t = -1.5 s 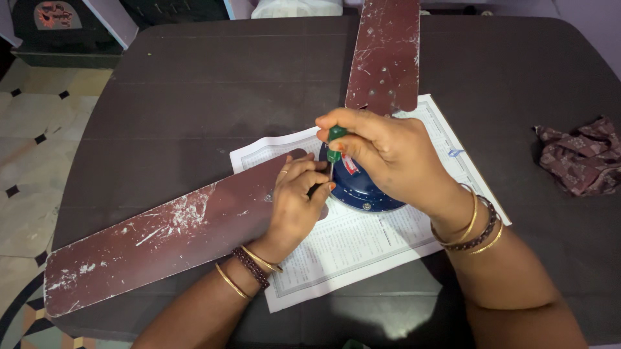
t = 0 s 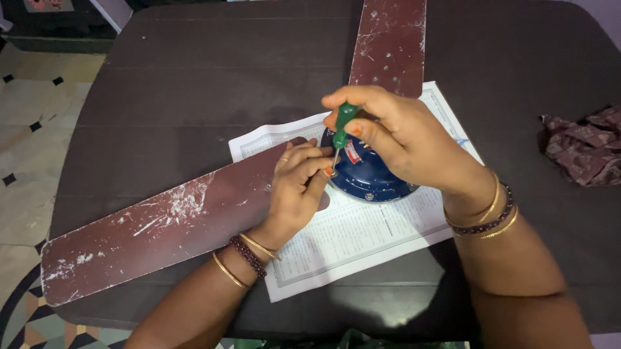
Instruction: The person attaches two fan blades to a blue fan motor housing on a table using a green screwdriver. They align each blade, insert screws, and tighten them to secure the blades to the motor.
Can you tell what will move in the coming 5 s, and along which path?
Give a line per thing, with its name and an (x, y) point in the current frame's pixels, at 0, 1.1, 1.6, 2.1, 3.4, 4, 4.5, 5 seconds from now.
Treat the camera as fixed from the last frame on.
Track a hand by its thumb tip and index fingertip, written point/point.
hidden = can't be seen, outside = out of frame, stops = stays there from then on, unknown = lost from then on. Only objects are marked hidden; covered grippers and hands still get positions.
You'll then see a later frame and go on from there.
green-handled screwdriver: (341, 136) (332, 135) (328, 143) (327, 133) (328, 138) (332, 133) (336, 140) (413, 91)
right hand: (347, 126)/(329, 101) (325, 139)/(316, 103) (332, 144)/(310, 119) (323, 134)/(320, 102) (324, 142)/(311, 121) (330, 124)/(322, 99) (338, 142)/(319, 115) (414, 68)/(431, 27)

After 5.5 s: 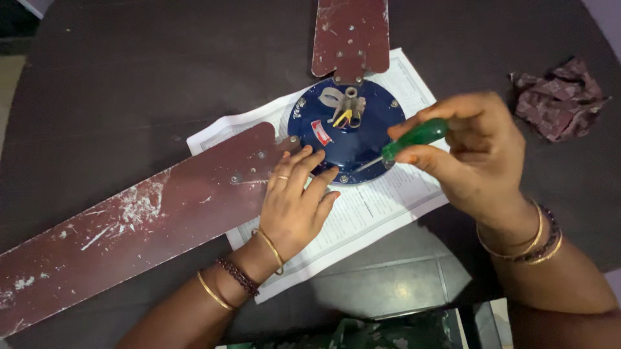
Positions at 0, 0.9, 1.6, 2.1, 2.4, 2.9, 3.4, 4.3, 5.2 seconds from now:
green-handled screwdriver: (396, 148) (432, 134) (425, 135) (422, 134) (416, 136) (411, 138) (413, 137) (387, 160) (358, 155)
left hand: (337, 195)/(334, 168) (311, 187)/(325, 166) (305, 186)/(324, 161) (312, 190)/(328, 166) (325, 197)/(341, 176) (322, 201)/(341, 176) (322, 201)/(340, 176) (315, 198)/(336, 181) (338, 192)/(337, 183)
right hand: (407, 148)/(435, 112) (448, 133)/(465, 99) (435, 136)/(453, 100) (425, 136)/(457, 97) (409, 141)/(445, 102) (404, 136)/(450, 99) (409, 130)/(454, 97) (393, 164)/(409, 134) (365, 156)/(346, 121)

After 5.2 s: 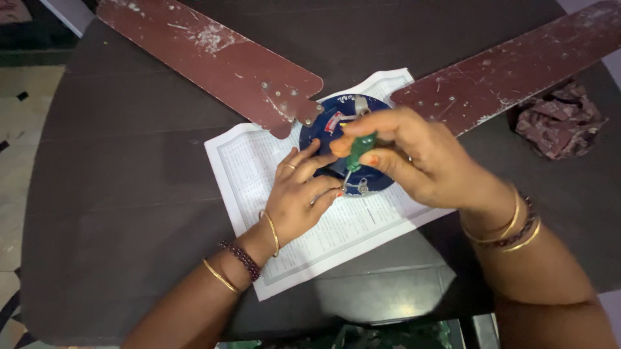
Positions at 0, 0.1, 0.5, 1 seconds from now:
right hand: (363, 159)/(346, 125) (368, 158)/(356, 127) (354, 162)/(371, 124) (374, 154)/(373, 110)

